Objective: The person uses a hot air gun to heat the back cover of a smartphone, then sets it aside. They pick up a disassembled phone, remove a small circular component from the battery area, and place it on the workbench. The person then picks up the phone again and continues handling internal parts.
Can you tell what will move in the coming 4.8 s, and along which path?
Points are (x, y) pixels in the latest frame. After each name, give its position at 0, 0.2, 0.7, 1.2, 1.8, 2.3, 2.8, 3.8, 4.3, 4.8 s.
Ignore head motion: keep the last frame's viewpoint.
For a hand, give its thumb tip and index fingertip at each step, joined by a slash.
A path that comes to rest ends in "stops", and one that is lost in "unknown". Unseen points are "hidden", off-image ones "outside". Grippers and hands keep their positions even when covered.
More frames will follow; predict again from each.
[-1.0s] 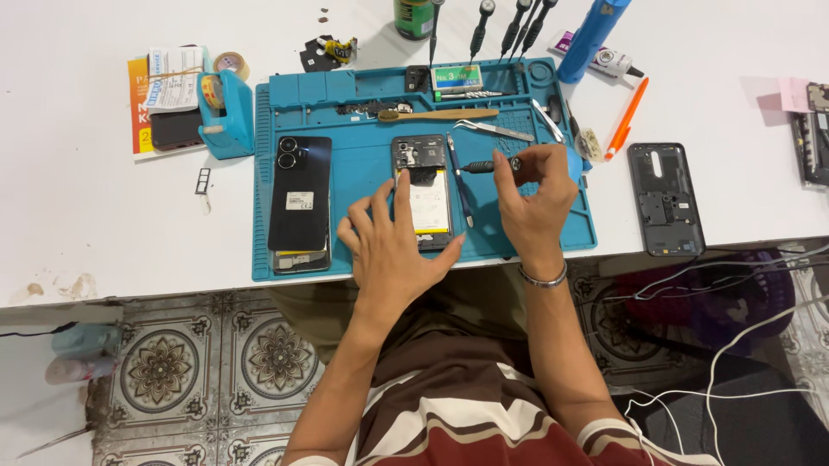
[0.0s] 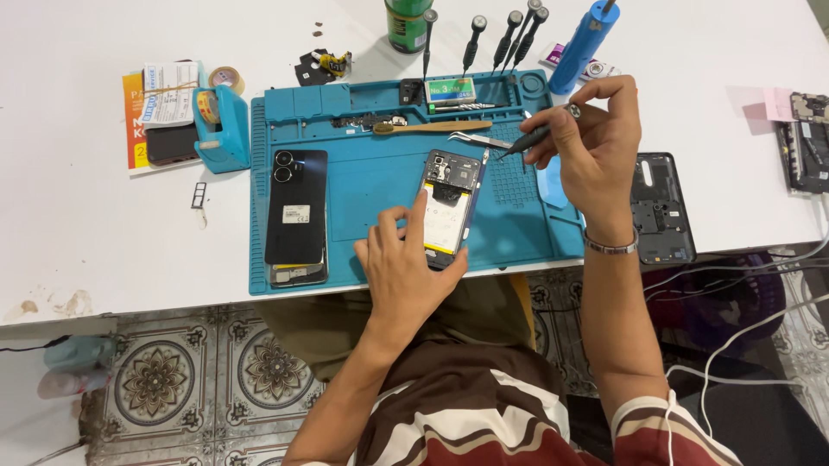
opened phone with white battery: (447, 208) (453, 207) (450, 206) (452, 208) (451, 209) (446, 208) (447, 208) (466, 202) (476, 232) (480, 230)
black precision screwdriver: (535, 135) (531, 147) (552, 167) (502, 191) (505, 190) (503, 182) (517, 192) (494, 206) (501, 209) (531, 207)
dark blue metal-tipped pry tool: (475, 197) (475, 197) (475, 197) (481, 192) (481, 193) (485, 186) (499, 193) (576, 165) stops
left hand: (461, 253)/(421, 191) (474, 250)/(433, 193) (471, 250)/(429, 199) (489, 257)/(426, 200) (481, 252)/(429, 204) (481, 249)/(425, 200) (493, 250)/(436, 197) (457, 278)/(442, 241) (466, 268)/(440, 186) (459, 273)/(442, 199)
right hand: (557, 108)/(577, 101) (551, 119)/(571, 112) (528, 158)/(528, 148) (478, 205)/(494, 197) (481, 216)/(494, 195) (480, 205)/(501, 202) (497, 211)/(516, 212) (456, 248)/(500, 203) (496, 263)/(467, 199) (512, 212)/(530, 172)

